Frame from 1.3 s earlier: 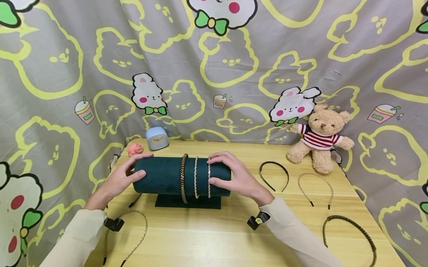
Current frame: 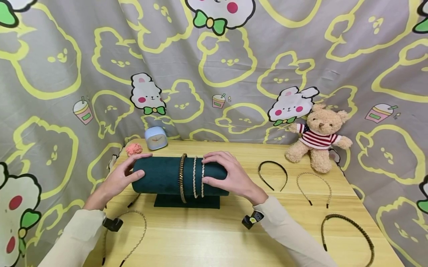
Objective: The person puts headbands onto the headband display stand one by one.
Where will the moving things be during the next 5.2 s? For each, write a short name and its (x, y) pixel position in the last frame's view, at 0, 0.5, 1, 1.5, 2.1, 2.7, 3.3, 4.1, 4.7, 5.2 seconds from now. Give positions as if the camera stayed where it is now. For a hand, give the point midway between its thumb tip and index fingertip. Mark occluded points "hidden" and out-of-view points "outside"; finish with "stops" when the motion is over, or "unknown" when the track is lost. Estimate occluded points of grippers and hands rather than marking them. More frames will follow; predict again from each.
black headband with rhinestones: (273, 174) (273, 174) (273, 174) (273, 174) (273, 174) (271, 174) (270, 175) (267, 178) (260, 178) (257, 178)
right hand: (202, 172) (225, 157) (259, 145) (274, 145) (275, 156) (271, 162) (271, 163) (267, 169) stops

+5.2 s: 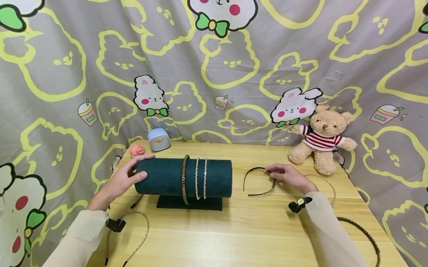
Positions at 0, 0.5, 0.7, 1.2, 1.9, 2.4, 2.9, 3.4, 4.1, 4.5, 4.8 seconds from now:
black headband with rhinestones: (259, 180) (256, 181) (255, 181) (254, 177) (243, 172) (237, 175) (234, 177) stops
right hand: (270, 173) (267, 172) (266, 170) (262, 167) (251, 164) (242, 168) (237, 170) (233, 172) stops

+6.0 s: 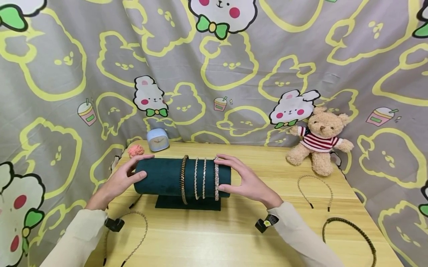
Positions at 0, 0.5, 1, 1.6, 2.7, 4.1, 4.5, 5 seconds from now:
thin pearl headband: (204, 179) (204, 179) (202, 179) (198, 179) (192, 180) stops
black headband with rhinestones: (217, 179) (212, 179) (206, 179) (202, 179) (196, 180) stops
right hand: (216, 175) (211, 175) (205, 175) (200, 175) (193, 176) (200, 171) (239, 162) (289, 165)

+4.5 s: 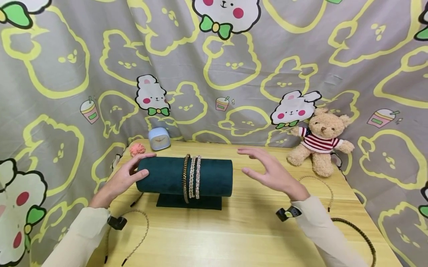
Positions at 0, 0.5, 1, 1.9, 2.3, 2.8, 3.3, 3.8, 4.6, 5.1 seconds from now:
dark bronze braided headband: (350, 240) (350, 240) (350, 240) (350, 240) (349, 239) (349, 239) (337, 233) (326, 227) (300, 214) (278, 200)
right hand: (241, 162) (290, 165) (322, 176) (353, 215) (352, 223) (351, 226) (349, 220) (337, 211) (310, 196) (295, 187)

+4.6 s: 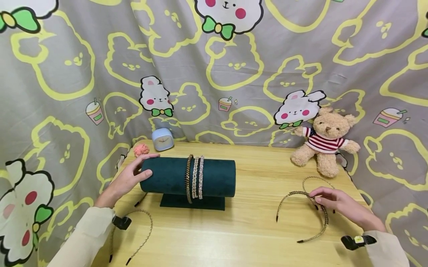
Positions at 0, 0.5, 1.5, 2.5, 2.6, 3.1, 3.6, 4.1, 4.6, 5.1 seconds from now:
dark bronze braided headband: (303, 215) (282, 201) (261, 187) (246, 179) (244, 178) (236, 178) (233, 180) (230, 179) (227, 179) (217, 179)
right hand: (315, 197) (299, 188) (271, 176) (252, 168) (249, 167) (237, 168) (232, 171) (232, 173) (228, 173) (216, 174)

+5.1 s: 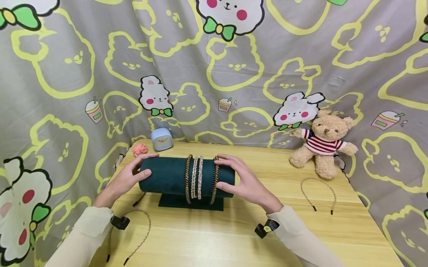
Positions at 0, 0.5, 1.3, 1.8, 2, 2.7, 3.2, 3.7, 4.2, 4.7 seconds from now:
right hand: (215, 174) (208, 174) (212, 170) (245, 163) (259, 162) (322, 161) (344, 171) (344, 185) (337, 192) (331, 194)

